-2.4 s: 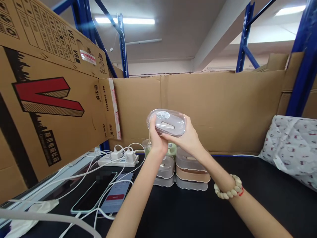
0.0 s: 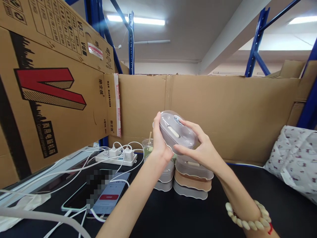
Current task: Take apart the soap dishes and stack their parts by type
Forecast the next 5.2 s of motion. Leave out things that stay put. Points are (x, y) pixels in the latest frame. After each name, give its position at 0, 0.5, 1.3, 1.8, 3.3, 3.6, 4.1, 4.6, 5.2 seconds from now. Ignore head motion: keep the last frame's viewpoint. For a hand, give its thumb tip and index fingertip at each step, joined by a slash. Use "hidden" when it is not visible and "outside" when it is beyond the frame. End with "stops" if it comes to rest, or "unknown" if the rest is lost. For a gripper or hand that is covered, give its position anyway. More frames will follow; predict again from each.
clear soap dish lid with sticker: (178, 129) (159, 137) (161, 153) stops
gray slotted soap dish shell: (177, 135) (159, 143) (160, 162) stops
clear soap dish lid with sticker: (192, 163) (192, 163) (192, 163) (205, 161) (315, 188) stops
gray slotted soap dish shell: (193, 170) (193, 170) (193, 170) (198, 168) (230, 187) (231, 183) (230, 198) (234, 199) outside
cream soap dish base: hidden hidden hidden hidden (221, 180) (222, 182) (229, 197) (238, 202) (249, 185)
left hand: (161, 113)/(174, 117) (141, 120)/(124, 119) (150, 178)/(138, 158) (202, 210)/(175, 175) (223, 169)/(217, 166) (246, 200)/(193, 161) (238, 196)/(202, 163) (244, 204)/(202, 160) outside/(232, 195)
right hand: (175, 148)/(178, 123) (156, 153)/(156, 128) (180, 172)/(175, 140) (202, 182)/(198, 143) (238, 188)/(215, 164) (231, 190)/(225, 175) (242, 218)/(217, 179) (256, 223)/(246, 222) (254, 177)/(254, 178)

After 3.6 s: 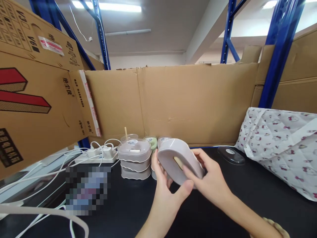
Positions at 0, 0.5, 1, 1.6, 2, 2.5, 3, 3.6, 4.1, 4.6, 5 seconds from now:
gray slotted soap dish shell: (180, 162) (172, 174) (176, 174) (213, 212) (199, 182) (195, 161) (203, 153) (197, 153) stops
cream soap dish base: (179, 163) (180, 173) (186, 176) (214, 163) (211, 159) (217, 153) stops
clear soap dish lid with sticker: (167, 156) (167, 156) (167, 156) (167, 156) (167, 156) (167, 156) (167, 156) (167, 156) (172, 159) (197, 136) (231, 151)
peach slotted soap dish shell: (157, 166) (157, 166) (157, 166) (157, 166) (157, 166) (157, 166) (157, 166) (157, 166) (170, 168) (166, 173) (178, 191)
left hand: (185, 173)/(156, 149) (176, 170)/(163, 149) (183, 176)/(163, 147) (229, 202)/(197, 173) (221, 188)/(199, 162) (202, 172)/(203, 158) (211, 165)/(205, 151) (190, 189)/(193, 198) (169, 181)/(180, 161) (161, 178)/(172, 166) (166, 179)/(187, 185)
right hand: (181, 168)/(181, 157) (177, 187)/(168, 160) (183, 189)/(185, 190) (217, 155)/(216, 156) (213, 152)/(214, 148) (211, 160)/(207, 154) (217, 146)/(213, 142) (173, 172)/(170, 150) (180, 181)/(176, 152) (201, 145)/(203, 133) (226, 150)/(234, 149)

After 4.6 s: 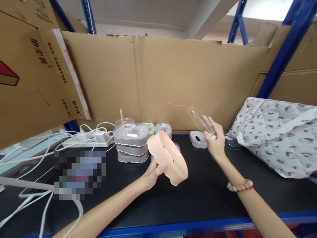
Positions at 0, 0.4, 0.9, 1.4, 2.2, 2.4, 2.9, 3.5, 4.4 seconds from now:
clear soap dish lid with sticker: (202, 122) (226, 138) (232, 138) stops
peach slotted soap dish shell: (168, 157) (179, 173) (175, 162) (183, 150) (199, 134) (197, 134) stops
cream soap dish base: hidden hidden hidden (172, 158) (182, 177) (181, 176) (171, 147) (214, 137) hidden
clear soap dish lid with sticker: hidden (164, 146) (164, 146) (164, 146) (164, 146) (164, 146) (167, 147) (169, 148) (204, 131)
gray slotted soap dish shell: (162, 158) (162, 158) (162, 158) (162, 158) (162, 158) (162, 158) (164, 157) (167, 155) (180, 163)
left hand: (166, 162)/(172, 151) (169, 163)/(187, 168) (174, 161)/(171, 148) (168, 158)/(175, 150) (174, 167)/(184, 161) (174, 167)/(184, 161) (166, 154)/(174, 147) (173, 164)/(173, 150) (175, 172)/(167, 148)
right hand: (204, 131)/(205, 119) (222, 138)/(228, 136) (190, 154)/(179, 135) (189, 159)/(175, 143) (193, 137)/(193, 135) (195, 138)/(194, 134) (182, 164)/(178, 153) (213, 142)/(207, 139) (196, 137)/(197, 123)

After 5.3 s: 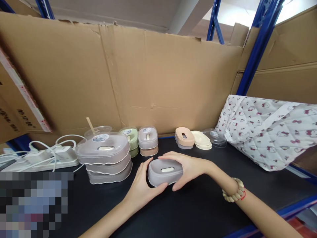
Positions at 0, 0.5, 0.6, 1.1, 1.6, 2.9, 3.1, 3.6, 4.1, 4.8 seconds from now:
gray slotted soap dish shell: (165, 172) (169, 172) (169, 171) (188, 129) (207, 129) (185, 132) stops
cream soap dish base: (167, 170) (169, 171) (169, 178) (171, 176) (171, 176) (172, 177) (172, 176) (166, 159) (201, 136) (199, 138)
left hand: (163, 182)/(153, 159) (165, 188)/(154, 160) (165, 188)/(154, 160) (165, 195)/(157, 161) (164, 193)/(159, 165) (166, 194)/(162, 171) (166, 192)/(163, 171) (157, 172)/(150, 155) (161, 180)/(164, 176) (107, 162)/(103, 136)
right hand: (175, 192)/(157, 158) (176, 184)/(164, 164) (175, 181)/(163, 163) (187, 138)/(189, 128) (199, 136)/(208, 129) (182, 140)/(184, 135) (182, 139)/(185, 134) (178, 159)/(173, 155) (202, 137)/(197, 136) (194, 136)/(191, 136)

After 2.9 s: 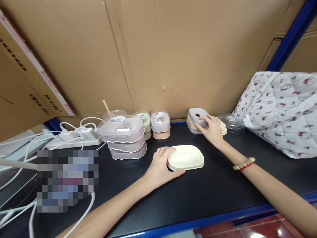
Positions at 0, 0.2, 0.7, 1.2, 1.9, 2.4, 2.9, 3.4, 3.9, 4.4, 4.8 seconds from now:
clear soap dish lid with sticker: (122, 126) (122, 126) (122, 126) (122, 126) (123, 125) (181, 155) (198, 116) (232, 117) (237, 117) stops
gray slotted soap dish shell: (123, 134) (123, 134) (123, 134) (123, 134) (125, 134) (181, 162) (179, 156) (181, 159) (182, 159) (180, 156) (181, 156)
cream soap dish base: (186, 157) (186, 157) (183, 139) (218, 120) stops
left hand: (180, 172)/(176, 152) (180, 170)/(176, 152) (172, 151)/(164, 137) (176, 159)/(180, 155) (126, 141)/(120, 117) (181, 177)/(174, 144) (176, 166)/(164, 139) (178, 168)/(167, 141) (179, 175)/(166, 144) (179, 169)/(163, 140) (181, 170)/(164, 140)
right hand: (196, 124)/(198, 119) (195, 123)/(199, 118) (194, 141)/(189, 136) (218, 121)/(212, 120) (212, 119)/(208, 119) (186, 170)/(174, 141) (199, 130)/(201, 114) (224, 120)/(230, 116) (210, 118)/(209, 119) (191, 169)/(177, 145) (192, 168)/(179, 146)

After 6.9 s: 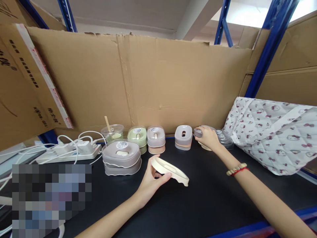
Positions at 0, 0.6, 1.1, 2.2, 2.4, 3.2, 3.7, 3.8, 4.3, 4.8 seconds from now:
gray slotted soap dish shell: (200, 132) (192, 109) (186, 131) (189, 131) stops
cream soap dish base: (170, 171) (170, 172) (170, 172) (172, 156) (209, 121) (209, 135) stops
clear soap dish lid with sticker: (121, 151) (121, 151) (121, 151) (121, 151) (121, 151) (121, 151) (141, 157) (144, 153) (195, 121) (224, 135)
gray soap dish with cream insert: (121, 159) (121, 159) (121, 159) (121, 159) (121, 159) (121, 159) (141, 164) (142, 162) (161, 205) (169, 199)
left hand: (170, 172)/(159, 155) (169, 172)/(159, 157) (171, 173)/(160, 158) (161, 171)/(160, 153) (170, 174)/(161, 154) (140, 150)/(140, 142) (141, 154)/(142, 151) (146, 156)/(140, 139) (164, 195)/(169, 168) (165, 177)/(167, 170)
right hand: (196, 136)/(194, 130) (196, 106)/(198, 97) (185, 123)/(183, 125) (194, 159)/(184, 158) (213, 132)/(207, 128) (178, 138)/(174, 131) (138, 175)/(135, 148) (142, 171)/(141, 145) (190, 132)/(197, 119) (213, 129)/(216, 126)

